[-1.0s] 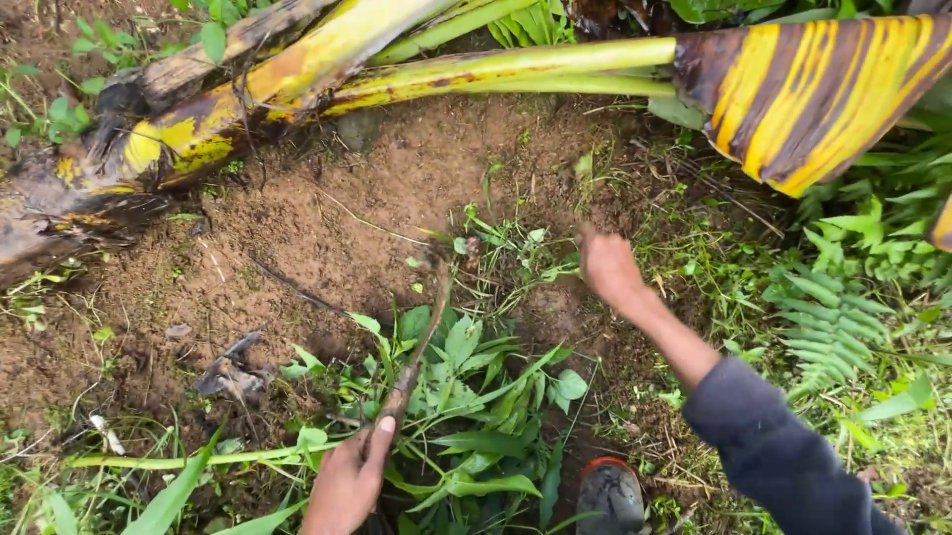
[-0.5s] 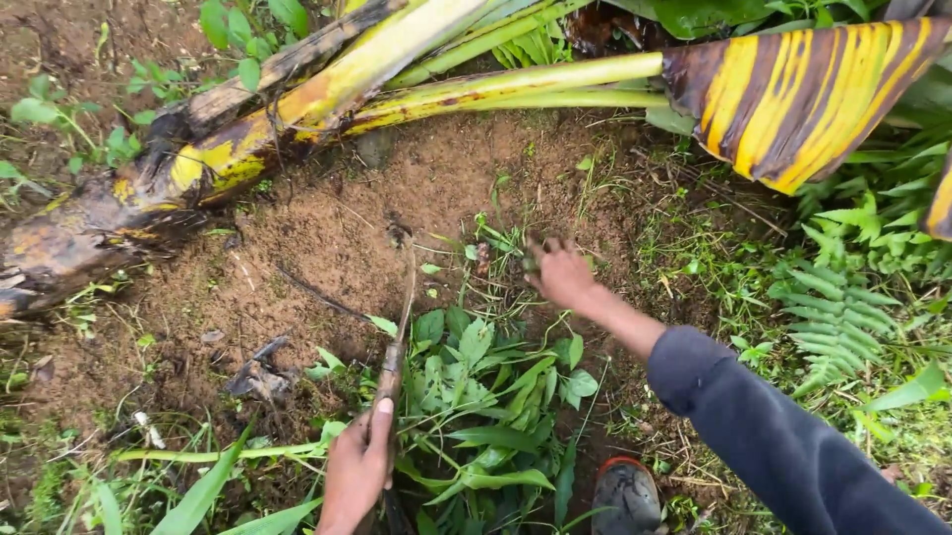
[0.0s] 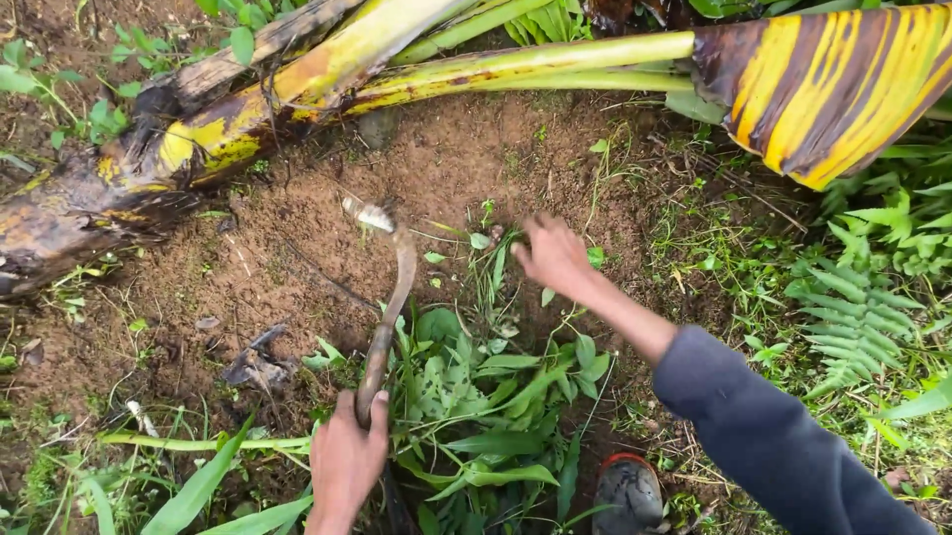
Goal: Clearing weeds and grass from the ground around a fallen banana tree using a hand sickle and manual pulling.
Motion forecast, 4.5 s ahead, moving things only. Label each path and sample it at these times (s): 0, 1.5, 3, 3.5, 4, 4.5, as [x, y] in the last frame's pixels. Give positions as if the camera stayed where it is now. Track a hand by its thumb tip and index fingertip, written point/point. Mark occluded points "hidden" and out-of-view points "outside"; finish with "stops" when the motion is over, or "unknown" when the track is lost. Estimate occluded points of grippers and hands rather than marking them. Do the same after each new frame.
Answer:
hand sickle with wooden handle: [388, 322] [480, 352] [597, 254] [568, 255] [529, 262] [589, 206]
left hand: [379, 398]/[373, 417] [437, 460]/[431, 458] [568, 280]/[549, 299] [548, 287]/[531, 305] [518, 295]/[501, 306] [575, 219]/[546, 249]
right hand: [507, 262]/[515, 240] [513, 299]/[515, 288] [638, 424]/[623, 413] [643, 427]/[630, 418] [626, 425]/[613, 417] [609, 417]/[597, 412]

